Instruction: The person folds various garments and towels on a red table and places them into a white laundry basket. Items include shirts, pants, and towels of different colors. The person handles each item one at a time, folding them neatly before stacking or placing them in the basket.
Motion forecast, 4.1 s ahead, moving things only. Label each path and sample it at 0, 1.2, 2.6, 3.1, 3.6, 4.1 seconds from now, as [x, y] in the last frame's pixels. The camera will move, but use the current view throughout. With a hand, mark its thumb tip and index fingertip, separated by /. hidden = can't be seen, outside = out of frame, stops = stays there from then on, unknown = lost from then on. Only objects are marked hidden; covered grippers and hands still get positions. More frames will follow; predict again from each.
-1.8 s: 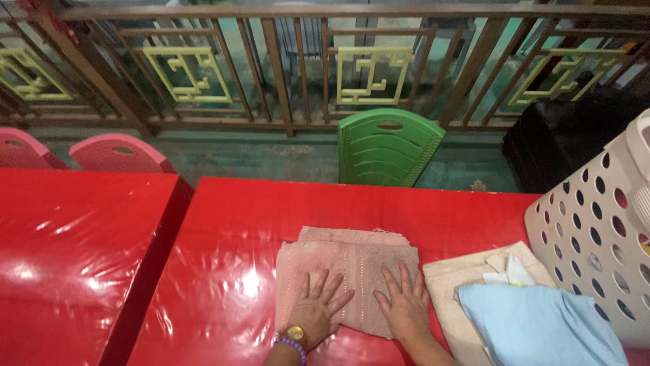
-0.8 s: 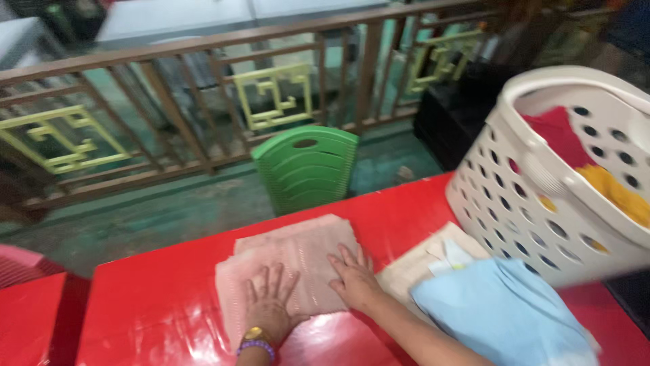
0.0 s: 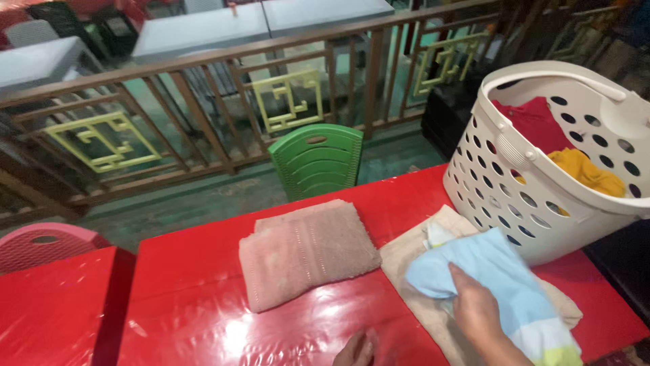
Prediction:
blue, white and lime striped cloth: [490, 290] [319, 349] outside outside outside outside
left hand: [371, 339]/[364, 324] outside/[311, 342] [183, 360]/[178, 338] outside outside/[115, 358] [232, 340]/[238, 306]
right hand: [463, 296]/[451, 267] [361, 350]/[360, 318] [374, 338]/[369, 329] [353, 350]/[354, 315] [346, 358]/[347, 333] outside/[335, 347]

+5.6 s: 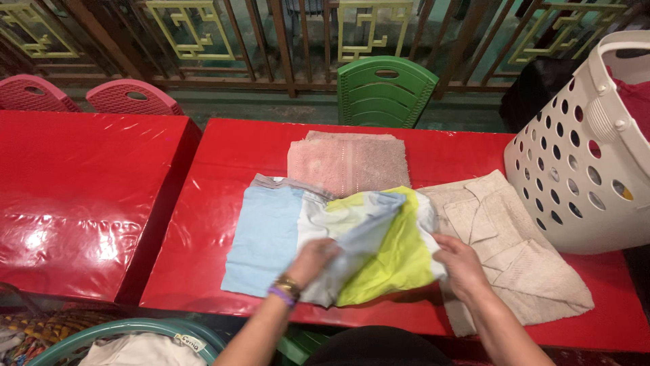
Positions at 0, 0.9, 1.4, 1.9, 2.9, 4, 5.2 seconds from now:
blue, white and lime striped cloth: [330, 242] [312, 245] [335, 240] [351, 245] [349, 249] [307, 183] [344, 228]
left hand: [336, 250]/[336, 246] [206, 211]/[190, 201] [117, 239]/[83, 227] [140, 240]/[137, 227] [345, 239]/[351, 229] [214, 130]/[209, 108] [210, 264]/[220, 252]
right hand: [432, 255]/[427, 237] [402, 271]/[414, 250] [553, 217]/[539, 200] [514, 242]/[515, 236] [389, 241]/[372, 234] [412, 250]/[401, 235] [484, 261]/[477, 257]

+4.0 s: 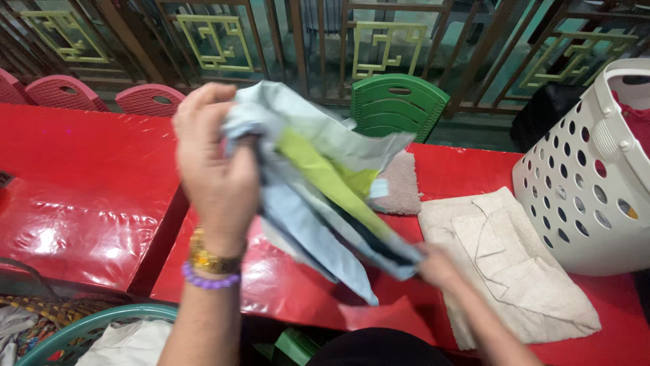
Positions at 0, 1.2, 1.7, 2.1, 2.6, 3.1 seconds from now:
blue, white and lime striped cloth: [320, 188] [353, 235] [357, 249] [351, 250] [339, 250] [297, 249]
left hand: [245, 131]/[243, 112] [224, 262]/[233, 251] [241, 223]/[237, 215] [346, 305]/[345, 246] [382, 321]/[360, 259] [313, 267]/[312, 264]
right hand: [419, 262]/[409, 247] [490, 275]/[484, 271] [468, 230]/[464, 224] [422, 250]/[460, 232] [400, 254]/[409, 236] [307, 258]/[311, 224]

